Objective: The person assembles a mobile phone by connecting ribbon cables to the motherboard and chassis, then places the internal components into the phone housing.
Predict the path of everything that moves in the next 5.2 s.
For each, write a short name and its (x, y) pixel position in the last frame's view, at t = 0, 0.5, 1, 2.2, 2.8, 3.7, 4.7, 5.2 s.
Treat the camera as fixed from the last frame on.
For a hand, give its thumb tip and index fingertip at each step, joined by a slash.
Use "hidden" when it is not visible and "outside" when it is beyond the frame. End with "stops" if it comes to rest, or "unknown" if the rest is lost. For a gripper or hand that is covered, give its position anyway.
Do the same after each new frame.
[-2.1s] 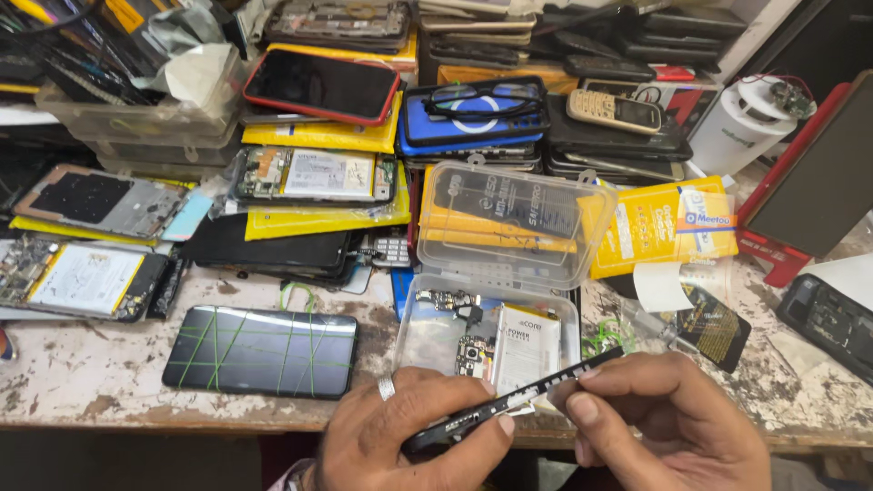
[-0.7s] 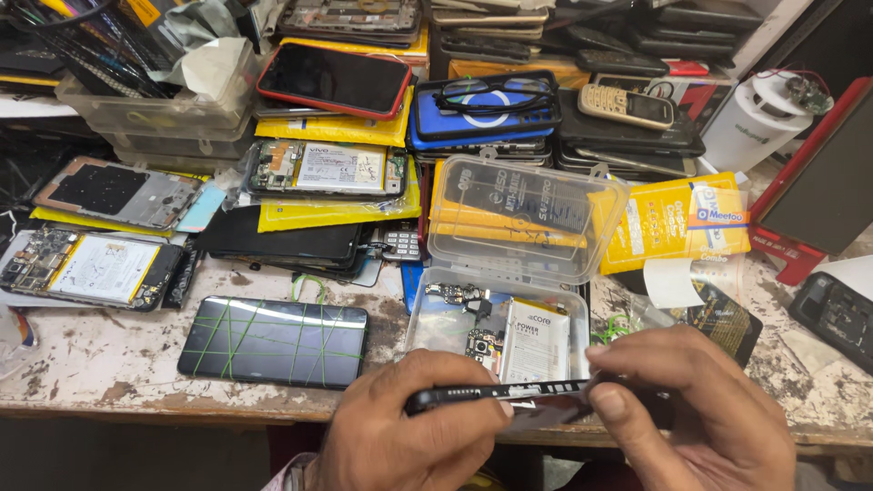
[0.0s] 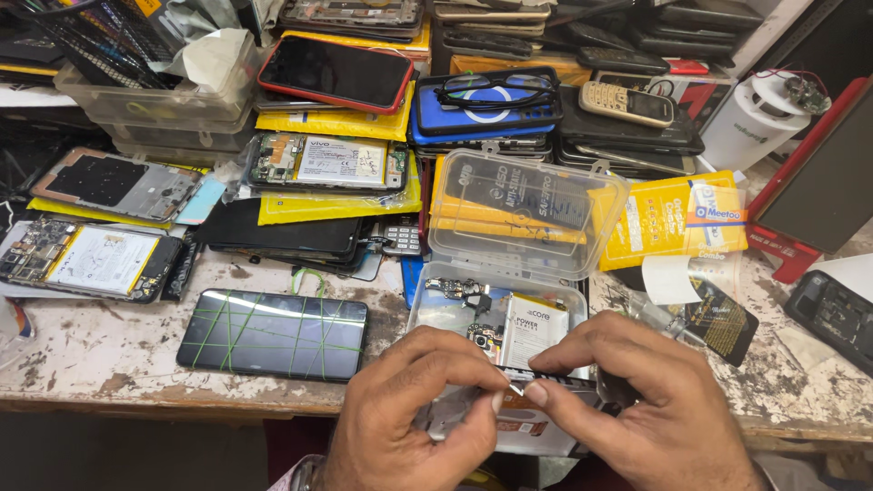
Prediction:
black phone chassis with orange ribbon cable: (516, 396) (515, 390) (508, 390) (495, 392) (497, 390) hidden (496, 350) (497, 396)
thin metal pry blade: (617, 393) (619, 386) (588, 427) (567, 410) (564, 405) hidden hidden (564, 403)
left hand: (487, 405)/(493, 378) (481, 399)/(483, 379) (474, 387)/(472, 361) (473, 382)/(469, 361) (471, 383)/(470, 360) (467, 355)/(466, 345) (463, 294)/(456, 284) (476, 378)/(476, 362)
right hand: (542, 397)/(546, 365) (545, 400)/(564, 338) (553, 386)/(571, 374) (530, 381)/(549, 368) (527, 388)/(540, 371) (530, 337)/(545, 324) (555, 305)/(570, 286) (534, 389)/(545, 370)

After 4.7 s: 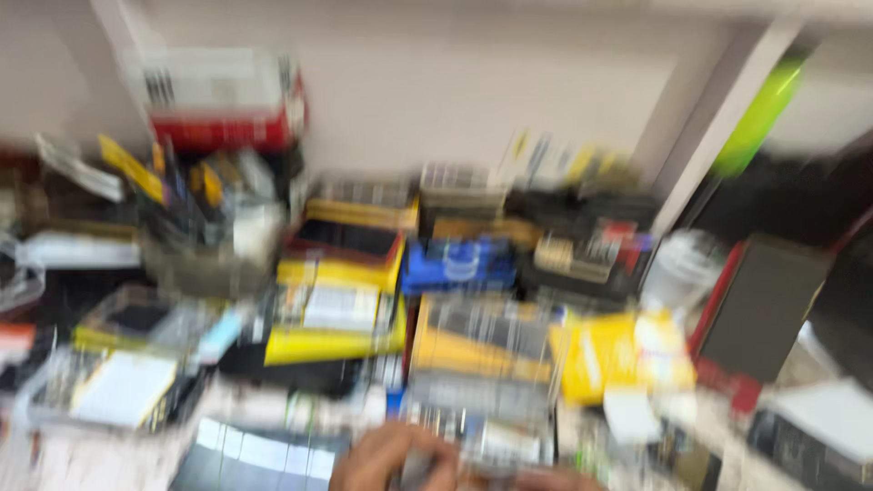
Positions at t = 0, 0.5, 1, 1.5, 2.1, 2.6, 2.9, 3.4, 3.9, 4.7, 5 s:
black phone chassis with orange ribbon cable: (471, 477) outside outside outside outside outside outside outside outside outside outside
left hand: (443, 427)/(438, 418) outside/(452, 482) outside outside outside outside outside/(454, 490) outside/(436, 482) outside outside outside
right hand: (516, 435)/(525, 418) outside outside outside outside outside outside outside/(620, 477) outside/(608, 490) outside outside

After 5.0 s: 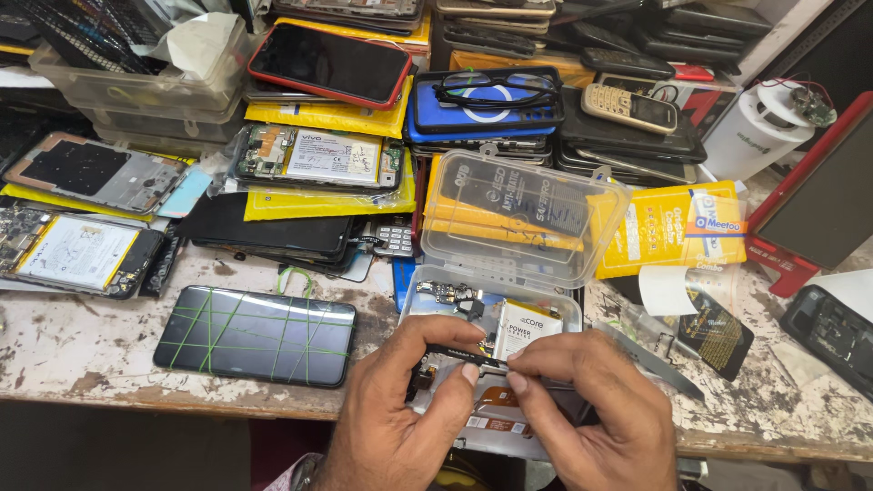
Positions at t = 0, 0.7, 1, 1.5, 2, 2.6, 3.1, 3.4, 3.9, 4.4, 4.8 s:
black phone chassis with orange ribbon cable: (494, 397) (493, 404) (497, 404) (498, 413) (493, 412) (494, 413) (495, 417) (495, 423) (500, 427) (499, 420) (489, 418)
left hand: (464, 373)/(472, 337) (465, 382)/(475, 349) (468, 392)/(481, 361) (475, 385)/(470, 367) (473, 395)/(469, 372) (471, 396)/(468, 373) (470, 419)/(483, 386) (470, 419)/(488, 391) (469, 417)/(487, 398) (479, 413)/(471, 378) (463, 407)/(453, 392)
right hand: (518, 379)/(525, 362) (525, 400)/(520, 373) (530, 404)/(518, 371) (515, 405)/(525, 377) (511, 406)/(517, 383) (516, 410)/(516, 383) (524, 419)/(516, 390) (527, 416)/(520, 390) (524, 420)/(522, 395) (524, 434)/(516, 407) (510, 425)/(510, 401)

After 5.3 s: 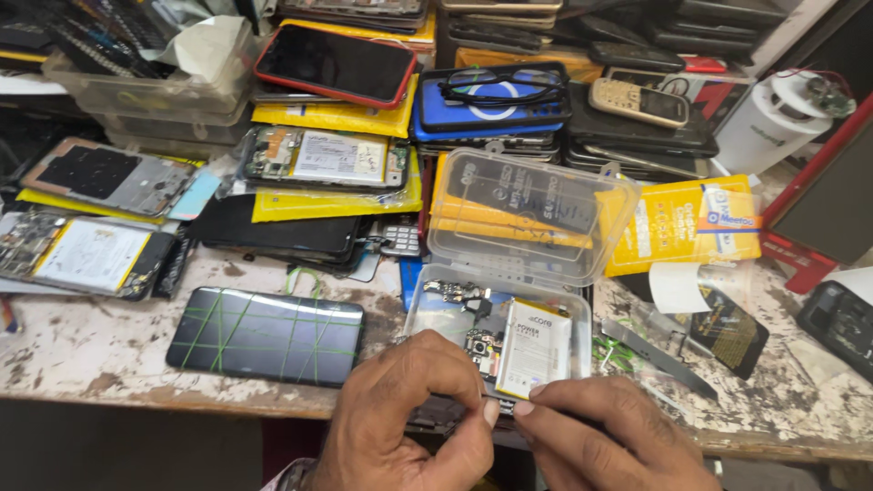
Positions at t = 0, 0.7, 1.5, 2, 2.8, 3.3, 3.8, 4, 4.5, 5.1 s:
black phone chassis with orange ribbon cable: (507, 420) (531, 413) (533, 406) (534, 394) (527, 343) (486, 346) (474, 350) (470, 355) (463, 360) (464, 364)
left hand: (482, 413)/(466, 400) (506, 412)/(497, 371) (507, 400)/(490, 373) (511, 379)/(494, 338) (535, 381)/(457, 270) (522, 352)/(470, 284) (506, 354)/(437, 272) (507, 358)/(430, 267) (495, 364)/(436, 278) (498, 365)/(444, 277)
right hand: (527, 431)/(524, 407) (557, 441)/(549, 416) (555, 426)/(548, 403) (557, 387)/(585, 368) (581, 356)/(590, 326) (542, 359)/(555, 327) (534, 367)/(542, 335) (537, 375)/(541, 344) (533, 370)/(533, 345) (537, 363)/(532, 347)

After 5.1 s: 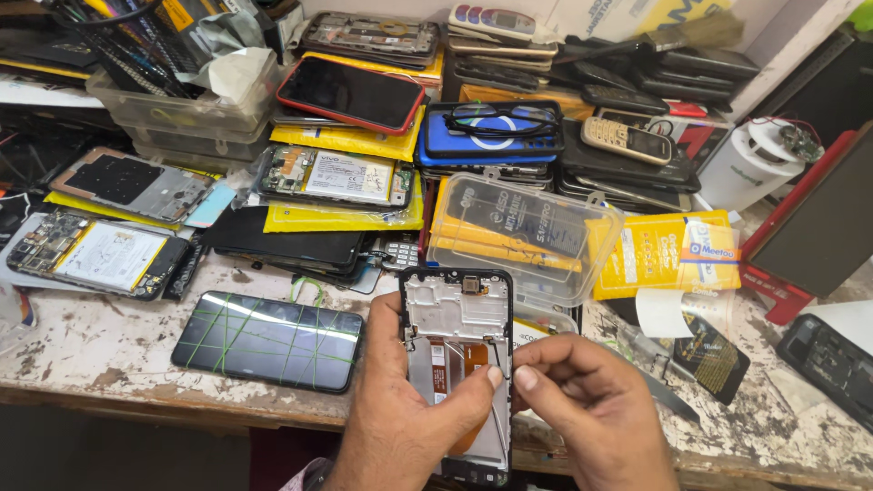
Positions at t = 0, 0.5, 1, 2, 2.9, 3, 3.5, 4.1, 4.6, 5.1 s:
black phone chassis with orange ribbon cable: (457, 375) (460, 383) (463, 384) (462, 384) (457, 384) (455, 388) (457, 394) (450, 396) stops
left hand: (488, 374)/(441, 291) (488, 386)/(454, 298) (493, 385)/(458, 303) (488, 385)/(458, 304) (461, 341)/(432, 288) (458, 348)/(437, 297) (451, 354)/(444, 303) (454, 357)/(433, 310) (447, 360)/(431, 309) (458, 363)/(430, 306)
right hand: (525, 379)/(521, 364) (519, 386)/(515, 380) (523, 370)/(519, 370) (519, 370)/(517, 369) (508, 368)/(508, 354) (509, 370)/(509, 356) (512, 371)/(510, 358) (506, 376)/(504, 363) (500, 378)/(499, 362) (500, 381)/(499, 365)

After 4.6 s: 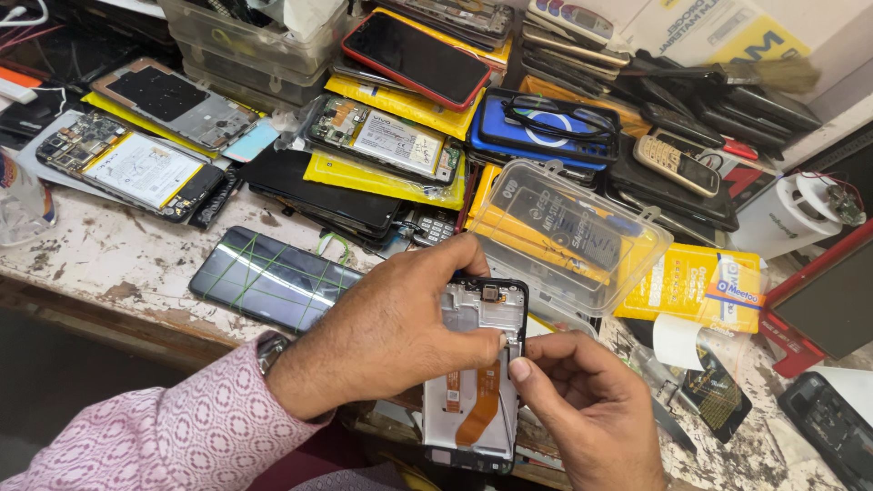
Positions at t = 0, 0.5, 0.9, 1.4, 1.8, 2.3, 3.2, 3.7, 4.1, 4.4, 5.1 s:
right hand: (521, 371)/(521, 355) (521, 374)/(521, 358) (534, 367)/(527, 347) (519, 369)/(525, 338) (517, 359)/(525, 330) (509, 359)/(524, 328) (510, 363)/(523, 330) (518, 355)/(523, 327) (515, 351)/(520, 338) (523, 352)/(523, 344) (515, 348)/(522, 333)

